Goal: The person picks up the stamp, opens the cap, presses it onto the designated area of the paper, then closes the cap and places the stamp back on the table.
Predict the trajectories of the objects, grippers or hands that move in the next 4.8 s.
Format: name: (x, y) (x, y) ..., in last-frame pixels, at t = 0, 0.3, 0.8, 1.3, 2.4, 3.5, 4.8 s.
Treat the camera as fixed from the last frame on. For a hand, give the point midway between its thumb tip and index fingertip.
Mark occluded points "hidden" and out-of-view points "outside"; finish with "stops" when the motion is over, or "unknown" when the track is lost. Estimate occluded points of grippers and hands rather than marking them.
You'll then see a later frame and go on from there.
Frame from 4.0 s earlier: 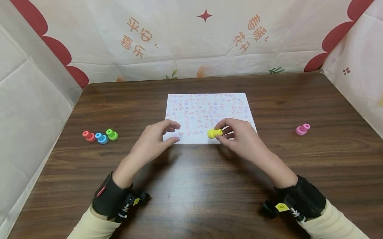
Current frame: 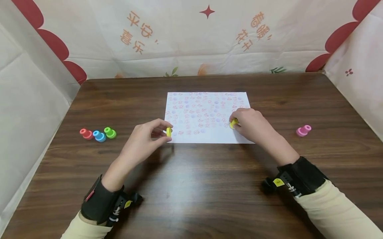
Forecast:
yellow stamp: (233, 123) (232, 123) (233, 124) (233, 124) (233, 124) (224, 112) (202, 131)
yellow stamp cap: (169, 132) (170, 132) (169, 131) (171, 127) (174, 128) (184, 126) (192, 133)
left hand: (177, 134) (178, 133) (178, 132) (179, 129) (183, 130) (193, 128) (201, 134)
right hand: (239, 124) (239, 124) (239, 125) (239, 125) (239, 124) (227, 112) (205, 132)

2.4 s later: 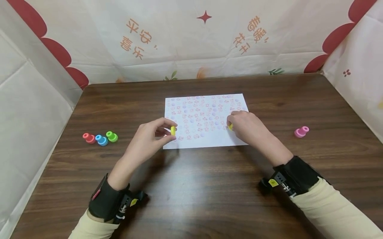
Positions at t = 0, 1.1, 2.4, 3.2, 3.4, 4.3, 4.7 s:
yellow stamp: (231, 126) (222, 114) (200, 134) (199, 136) (199, 136) (167, 119) (126, 102)
yellow stamp cap: (173, 131) (183, 129) (191, 135) (192, 137) (192, 138) (167, 123) (130, 108)
left hand: (182, 133) (192, 131) (200, 136) (202, 138) (202, 138) (174, 122) (137, 106)
right hand: (237, 126) (225, 114) (204, 134) (203, 136) (203, 137) (227, 125) (256, 118)

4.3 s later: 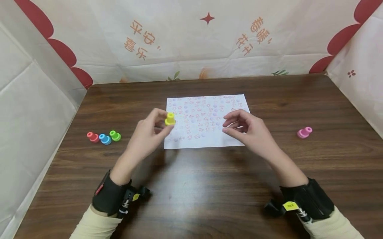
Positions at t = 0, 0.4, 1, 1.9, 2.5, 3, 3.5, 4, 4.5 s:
yellow stamp: (171, 118) (129, 100) (93, 98) (115, 120) (122, 126) stops
yellow stamp cap: (170, 123) (133, 106) (98, 101) (118, 124) (124, 129) stops
left hand: (177, 122) (141, 106) (105, 100) (123, 121) (130, 126) (131, 128) (130, 127) (128, 126) (127, 125)
right hand: (230, 125) (259, 117) (290, 115) (310, 121) (318, 122) (320, 123) (318, 124) (315, 126) (311, 128)

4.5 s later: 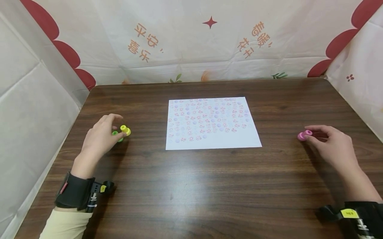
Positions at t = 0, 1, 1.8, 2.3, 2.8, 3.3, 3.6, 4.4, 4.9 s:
pink stamp: (305, 135) (292, 127) (268, 121) (251, 118) (238, 122) (226, 131) (219, 137) (210, 146) (211, 147)
pink stamp cap: (302, 137) (287, 129) (263, 122) (245, 120) (233, 124) (220, 131) (213, 137) (204, 146) (205, 147)
left hand: (129, 126) (139, 122) (166, 121) (180, 123) (191, 129) (203, 137) (209, 142) (213, 147) (214, 148)
right hand: (311, 131) (299, 125) (274, 120) (258, 118) (246, 122) (235, 131) (228, 137) (218, 146) (216, 147)

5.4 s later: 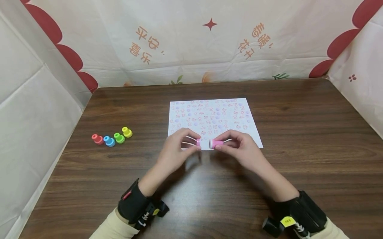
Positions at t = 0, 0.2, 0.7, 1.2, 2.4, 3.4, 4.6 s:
pink stamp: (217, 143) (224, 137) (239, 129) (250, 124) (247, 126) (244, 126) (244, 127)
pink stamp cap: (199, 143) (192, 136) (184, 134) (179, 135) (175, 134) (179, 133) (183, 135)
left hand: (207, 143) (200, 137) (192, 135) (188, 137) (184, 135) (188, 135) (191, 136)
right hand: (222, 144) (230, 137) (245, 129) (254, 125) (251, 128) stops

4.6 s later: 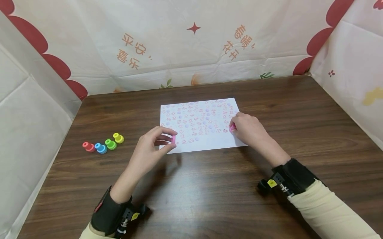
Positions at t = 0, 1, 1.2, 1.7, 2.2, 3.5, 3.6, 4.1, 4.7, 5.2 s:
pink stamp: (233, 127) (233, 128) (233, 127) (233, 123) (224, 124) (201, 142) stops
pink stamp cap: (174, 139) (175, 141) (175, 140) (177, 140) (181, 139) (191, 141) stops
left hand: (182, 140) (184, 141) (184, 141) (185, 141) (190, 140) (199, 141) stops
right hand: (239, 129) (240, 130) (240, 130) (237, 125) (228, 126) (204, 142) stops

